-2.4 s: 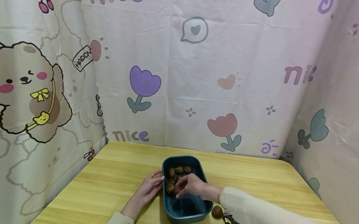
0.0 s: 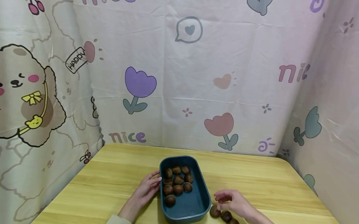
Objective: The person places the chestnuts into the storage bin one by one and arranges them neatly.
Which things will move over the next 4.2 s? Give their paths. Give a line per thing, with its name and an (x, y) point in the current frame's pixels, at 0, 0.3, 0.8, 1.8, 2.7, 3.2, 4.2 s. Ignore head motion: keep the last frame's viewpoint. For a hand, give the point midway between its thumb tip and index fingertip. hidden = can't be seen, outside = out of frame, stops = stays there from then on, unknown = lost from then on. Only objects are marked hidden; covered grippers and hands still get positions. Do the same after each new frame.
brown chestnut: (215, 211) (215, 211) (214, 210) (217, 199) (209, 181) (195, 185) (182, 193)
right hand: (213, 205) (213, 214) (211, 216) (212, 204) (203, 185) (189, 190) (176, 198)

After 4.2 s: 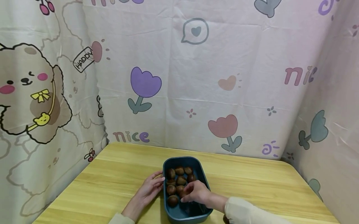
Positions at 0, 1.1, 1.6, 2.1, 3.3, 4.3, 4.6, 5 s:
brown chestnut: (237, 223) (237, 223) (237, 223) hidden (237, 223) (231, 202) (224, 196) (216, 188)
right hand: (180, 199) (188, 186) (209, 193) (226, 214) outside (226, 206) (219, 200) (211, 192)

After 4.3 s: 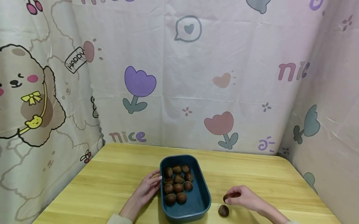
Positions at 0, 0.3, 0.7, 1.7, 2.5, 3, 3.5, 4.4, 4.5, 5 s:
brown chestnut: (228, 198) (221, 193) (213, 185) (191, 185) (189, 192) stops
dark brown chestnut: (224, 211) (224, 211) (224, 211) (224, 211) (224, 211) (224, 211) (224, 211) (224, 211) (223, 211) (222, 204)
right hand: (223, 202) (216, 197) (208, 189) (185, 189) (185, 195) (187, 183) (207, 193) (220, 216) (220, 216) (217, 210)

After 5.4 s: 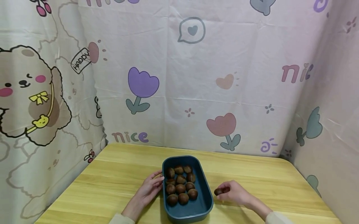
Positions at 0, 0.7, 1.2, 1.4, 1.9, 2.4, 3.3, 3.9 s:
dark brown chestnut: (219, 192) (204, 179) (194, 208) (194, 208) (194, 211) (193, 209) (174, 209) (174, 209)
right hand: (214, 198) (199, 183) (192, 194) (190, 197) (193, 211) (190, 211) (169, 214) (167, 214)

